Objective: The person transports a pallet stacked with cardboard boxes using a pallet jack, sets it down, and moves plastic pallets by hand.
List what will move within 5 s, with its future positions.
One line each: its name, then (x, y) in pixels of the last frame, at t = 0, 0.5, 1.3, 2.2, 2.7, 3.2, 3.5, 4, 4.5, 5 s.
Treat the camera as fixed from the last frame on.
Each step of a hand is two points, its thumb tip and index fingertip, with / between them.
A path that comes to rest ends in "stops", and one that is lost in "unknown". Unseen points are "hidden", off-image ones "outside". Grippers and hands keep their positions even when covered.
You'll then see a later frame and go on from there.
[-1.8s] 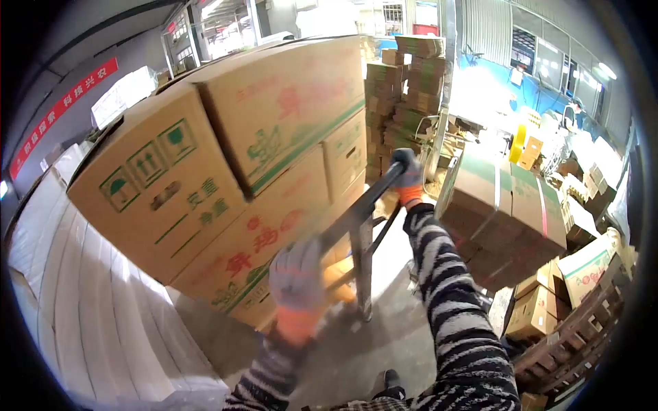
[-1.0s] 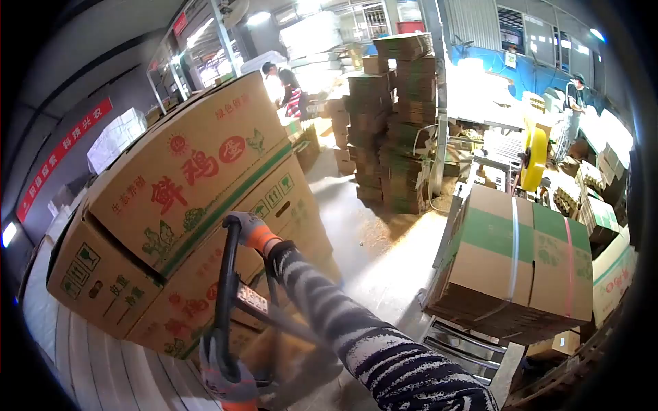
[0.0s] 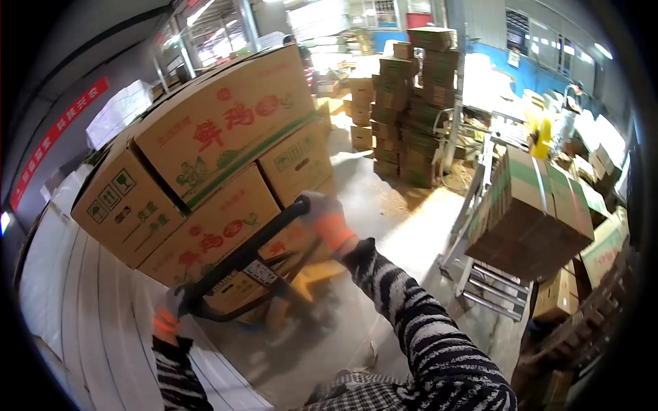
yellow pallet jack with black handle: (296, 283) (270, 349) (232, 369) outside outside (191, 402) (196, 391) (199, 378) (209, 379) (218, 380)
pallet stacked with printed cardboard boxes: (226, 195) (230, 206) (217, 221) (217, 238) (217, 244) (233, 243) (240, 240) (233, 228) (224, 216) (225, 217)
left hand: (194, 293)/(193, 281) (228, 407)/(231, 401) outside/(234, 408) outside outside (166, 382)/(150, 368) (159, 352)/(150, 343) (153, 337)/(141, 330) (159, 335)/(146, 326) (172, 336)/(161, 323)
right hand: (298, 211)/(300, 207) outside/(308, 403) outside outside outside (259, 386)/(252, 384) (250, 352)/(245, 344) (263, 322)/(260, 314) (280, 329)/(279, 321) (284, 328)/(285, 321)

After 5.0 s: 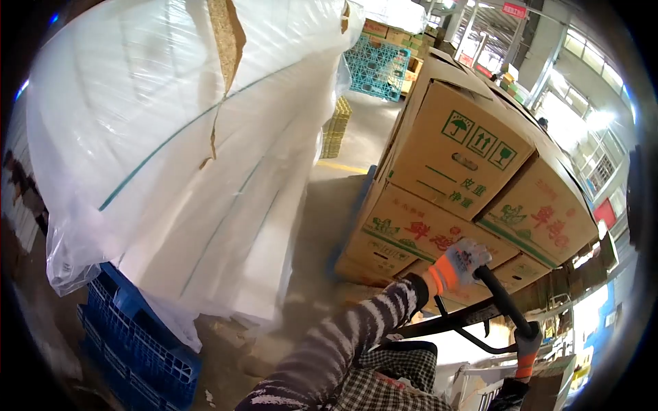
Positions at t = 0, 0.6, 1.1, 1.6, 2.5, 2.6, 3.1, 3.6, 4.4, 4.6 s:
yellow pallet jack with black handle: (413, 319) (381, 324) (398, 388) outside outside outside outside outside outside outside
pallet stacked with printed cardboard boxes: (463, 200) (449, 220) stops
left hand: (477, 275)/(483, 259) outside/(410, 388) unknown
right hand: (518, 332)/(525, 329) outside unknown

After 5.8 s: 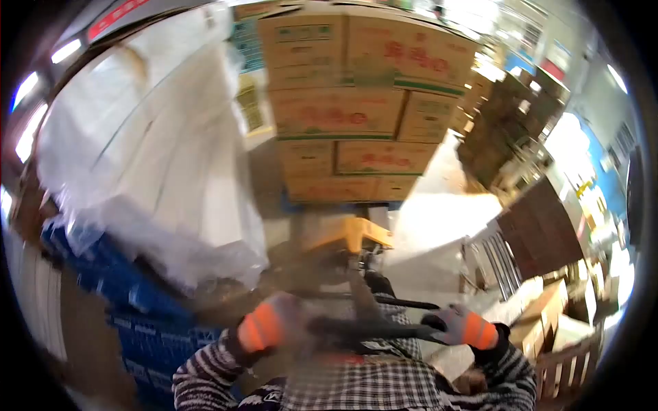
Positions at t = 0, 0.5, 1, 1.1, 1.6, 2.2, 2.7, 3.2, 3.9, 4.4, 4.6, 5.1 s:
yellow pallet jack with black handle: (350, 238) (318, 346) (296, 402) outside (285, 382) (355, 289) stops
blue plastic grid pallet with runners: (164, 360) (164, 360) (164, 360) (164, 360) (164, 360) (164, 360) (164, 360) (164, 360) (159, 365) (160, 348) (158, 341) (162, 376)
left hand: (319, 338)/(324, 318) outside/(344, 410) outside outside outside outside (175, 402)/(178, 399) (207, 376)/(210, 373) (187, 354)/(189, 353) (193, 357)/(194, 357) (180, 352)/(184, 347) (206, 391)/(208, 383)
right hand: (425, 337)/(426, 323) outside/(435, 399) outside outside (458, 393)/(472, 387) outside (223, 366)/(229, 365) (198, 324)/(204, 321) (203, 331)/(206, 326) (172, 322)/(174, 320) (169, 321)/(170, 320) (201, 372)/(191, 368)

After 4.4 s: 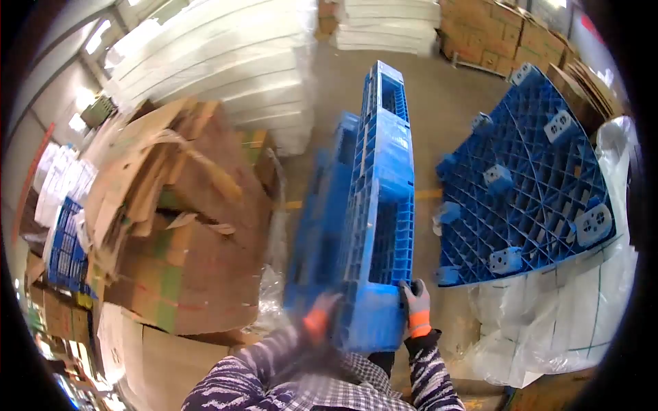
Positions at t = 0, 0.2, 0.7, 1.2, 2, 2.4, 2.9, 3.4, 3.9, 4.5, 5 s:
blue plastic grid pallet with runners: (360, 211) (367, 215) (276, 253) (276, 297) (317, 348) (363, 352) stops
left hand: (336, 296)/(339, 292) (335, 292)/(348, 297) (246, 347)/(265, 349) (214, 333)/(216, 322) (306, 379)/(301, 358) (349, 340)/(349, 331) (514, 320)/(532, 318) (448, 315)/(454, 326) (449, 308)/(451, 318) outside outside
right hand: (399, 284)/(406, 280) (399, 286)/(404, 275) (279, 353)/(295, 323) (265, 361)/(285, 337) unknown

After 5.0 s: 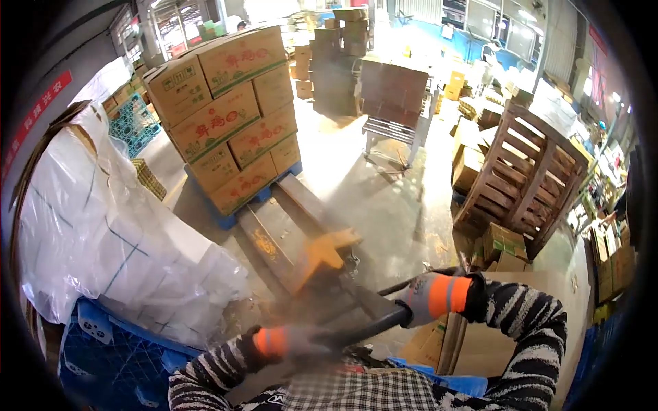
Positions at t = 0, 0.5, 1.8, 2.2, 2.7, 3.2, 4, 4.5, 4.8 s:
yellow pallet jack with black handle: (324, 255) (333, 266) (325, 243) (320, 248) (328, 240) (320, 231) (335, 239) (340, 248) (354, 256)
left hand: (330, 355)/(342, 344) (385, 399)/(386, 387) (288, 214)/(284, 196) (314, 287)/(321, 268) (313, 241)/(309, 220) (297, 213)/(295, 194) (348, 274)/(352, 257) (431, 333)/(430, 312) (467, 359)/(462, 342)
right hand: (407, 323)/(409, 313) (441, 373)/(440, 362) (362, 201)/(357, 184) (405, 259)/(394, 247) (393, 224)/(382, 207) (379, 196)/(370, 182) (418, 226)/(406, 216) (467, 281)/(464, 273) (481, 316)/(480, 309)

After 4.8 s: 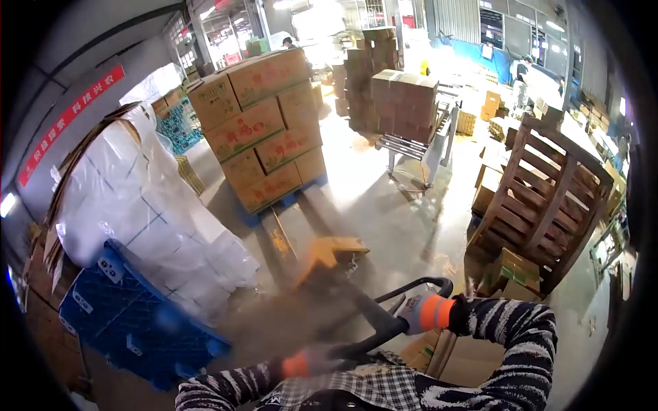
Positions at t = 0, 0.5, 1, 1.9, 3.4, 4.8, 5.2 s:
yellow pallet jack with black handle: (327, 255) (306, 242) (301, 195) (378, 169) (469, 192) (509, 178) (495, 177)
left hand: (351, 361)/(359, 343) (317, 336)/(324, 314) (285, 242)/(288, 234) (342, 329)/(323, 341) (524, 239)/(510, 252) (550, 215)/(552, 213) (528, 225)/(531, 226)
right hand: (406, 329)/(410, 322) (381, 298)/(379, 292) (361, 207)/(359, 200) (379, 163)/(365, 165) (519, 202)/(511, 205) (509, 168)/(513, 166) (484, 177)/(486, 175)

